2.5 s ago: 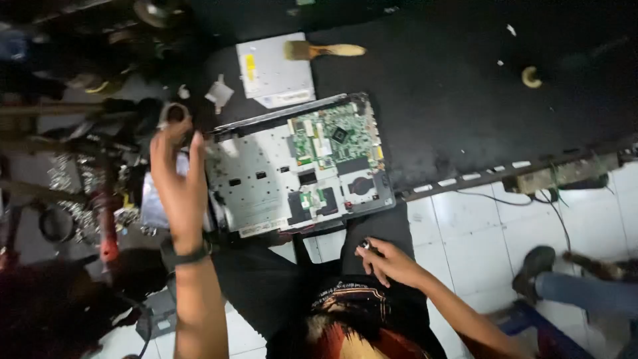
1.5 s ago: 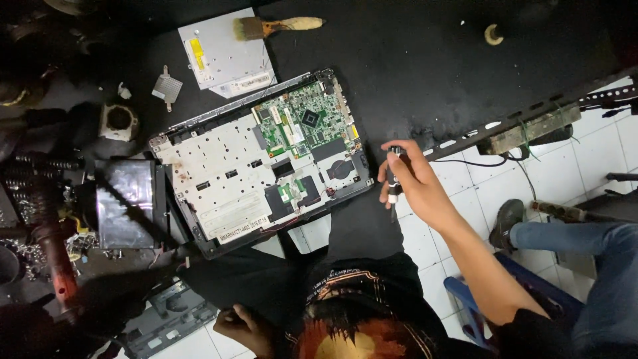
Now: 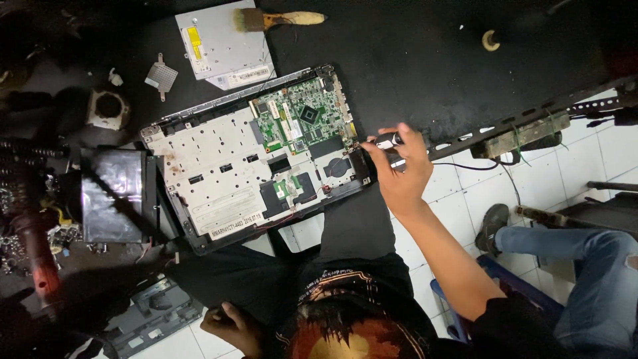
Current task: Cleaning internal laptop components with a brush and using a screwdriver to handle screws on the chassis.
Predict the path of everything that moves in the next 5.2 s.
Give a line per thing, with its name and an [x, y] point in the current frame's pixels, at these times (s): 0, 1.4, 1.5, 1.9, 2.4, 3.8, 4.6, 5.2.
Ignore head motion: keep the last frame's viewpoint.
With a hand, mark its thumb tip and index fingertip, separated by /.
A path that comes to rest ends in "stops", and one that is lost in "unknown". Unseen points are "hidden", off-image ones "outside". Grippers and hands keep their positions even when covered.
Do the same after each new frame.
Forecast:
black and white screwdriver: [389, 141] [383, 141] [382, 140] [385, 136] [381, 132] [381, 134] [379, 133] [401, 133]
right hand: [369, 140]/[400, 128] [372, 151]/[395, 137] [362, 148]/[394, 134] [369, 150]/[405, 133] [367, 147]/[395, 122] [359, 152]/[401, 125] [356, 152]/[399, 121] [376, 144]/[429, 116]

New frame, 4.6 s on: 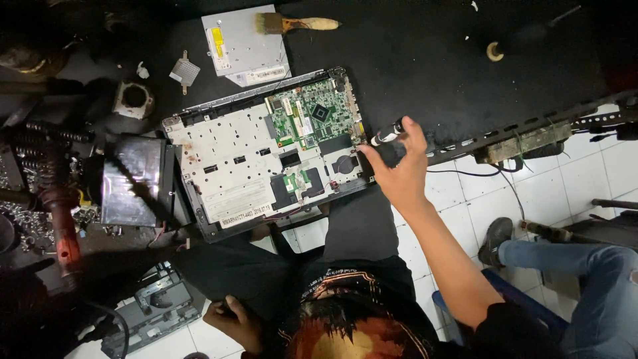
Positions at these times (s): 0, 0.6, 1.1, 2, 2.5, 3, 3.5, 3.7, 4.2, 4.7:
black and white screwdriver: [388, 133] [409, 130] [392, 166] [377, 153] [382, 193] [389, 191] [304, 170] [225, 200] [217, 210] [273, 193]
left hand: [227, 301]/[223, 305] [226, 299]/[221, 306] [312, 236]/[321, 213] [303, 190]/[308, 192] [227, 63]/[242, 55] [220, 56]/[237, 44] [241, 241]/[245, 231] [220, 289]/[220, 283] [220, 294]/[193, 294] [221, 291]/[191, 293]
right hand: [365, 151]/[406, 121] [385, 141]/[436, 114] [363, 204]/[427, 142] [346, 173]/[418, 127] [362, 213]/[402, 170] [369, 210]/[410, 167] [285, 190]/[318, 150] [220, 221]/[225, 183] [215, 227]/[219, 178] [264, 209]/[282, 164]

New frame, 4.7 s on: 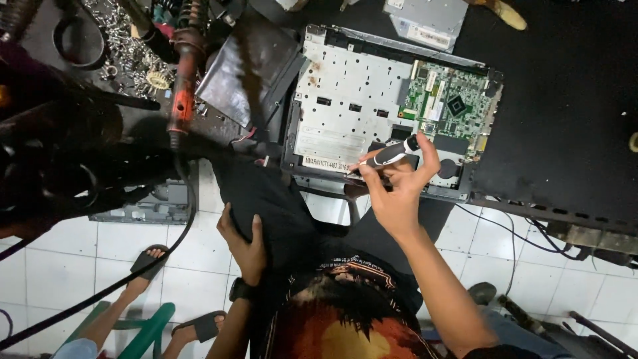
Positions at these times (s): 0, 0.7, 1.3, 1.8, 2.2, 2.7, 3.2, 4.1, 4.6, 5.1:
black and white screwdriver: [387, 156] [387, 155] [357, 185] [365, 179] [363, 181] [372, 174] [369, 177] [372, 176] [372, 179] [379, 174]
right hand: [363, 166]/[420, 133] [360, 167]/[418, 134] [354, 189]/[369, 192] [343, 183]/[384, 179] [348, 182]/[370, 173] [353, 180]/[389, 163] [355, 180]/[383, 169] [348, 181]/[393, 167] [348, 182]/[395, 168] [354, 180]/[403, 165]

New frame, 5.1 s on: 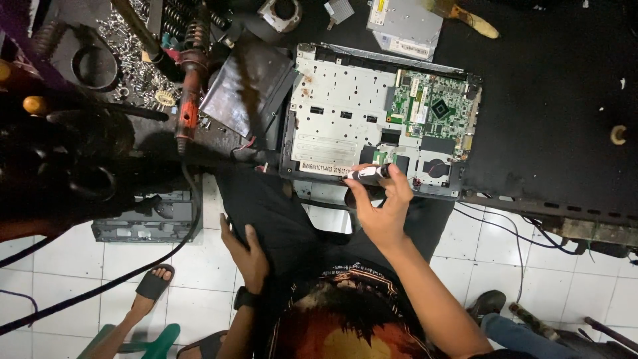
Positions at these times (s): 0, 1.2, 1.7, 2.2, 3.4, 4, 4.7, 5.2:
black and white screwdriver: [370, 174] [490, 173] [540, 180] [541, 181] [489, 136] stops
left hand: [245, 223]/[219, 212] [434, 184]/[434, 179] outside [363, 5]/[380, 3] [266, 228]/[262, 223] [293, 217]/[292, 216] [471, 183]/[473, 159] [468, 186]/[469, 161]
right hand: [348, 181]/[391, 163] [460, 181]/[534, 167] [516, 182]/[584, 181] [515, 182]/[581, 179] [472, 170]/[481, 180] [468, 168]/[470, 160] [476, 167]/[473, 163] [476, 167]/[473, 161]

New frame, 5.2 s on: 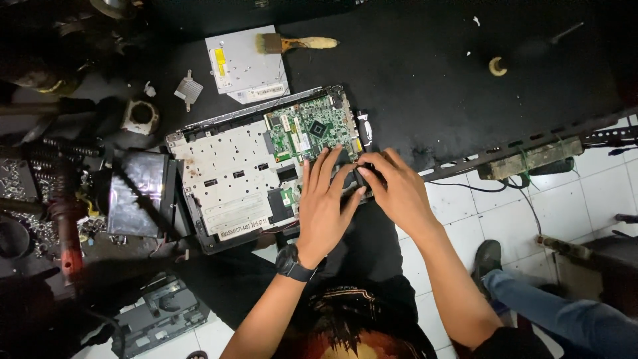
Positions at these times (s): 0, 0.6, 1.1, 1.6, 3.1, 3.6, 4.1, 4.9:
black laptop speakers with red wire: [362, 172] [363, 172] [365, 175] [378, 195] [266, 256] [242, 271] [216, 258] [133, 131]
left hand: [364, 188]/[354, 166] [357, 189]/[352, 168] [323, 178]/[327, 171] [244, 252]/[231, 229] [273, 268]/[269, 247] [234, 296]/[227, 258] [203, 281]/[197, 249] [225, 304]/[228, 295]
right hand: [361, 169]/[359, 163] [359, 179]/[376, 174] [357, 181]/[375, 177] [368, 200]/[380, 190] [274, 263]/[281, 260] [240, 286]/[233, 287] [215, 288]/[207, 273] [122, 153]/[136, 121]

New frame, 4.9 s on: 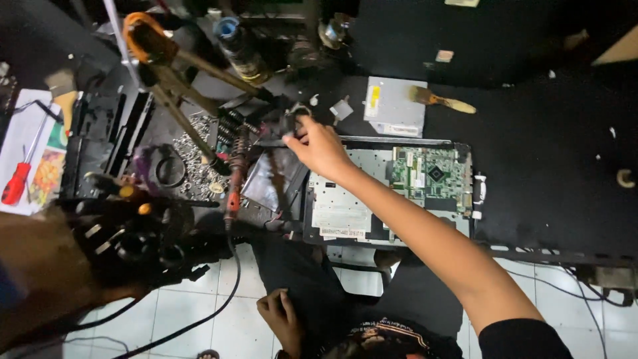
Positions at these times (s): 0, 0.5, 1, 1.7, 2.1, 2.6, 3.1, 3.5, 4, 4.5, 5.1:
black and white screwdriver: [480, 192] [482, 190] [483, 187] [494, 154] [436, 121] [438, 122] [415, 136] [410, 134] [414, 129] stops
black laptop speakers with red wire: [286, 125] [275, 116] stops
right hand: [284, 138]/[297, 118] [455, 168]/[451, 165] [479, 199]/[497, 169] [489, 160]/[525, 136] [419, 133]/[457, 106] [420, 131]/[458, 107] [401, 147]/[425, 127] [399, 147]/[414, 125] [405, 145]/[423, 119] [392, 146]/[424, 115] [394, 145]/[428, 116]

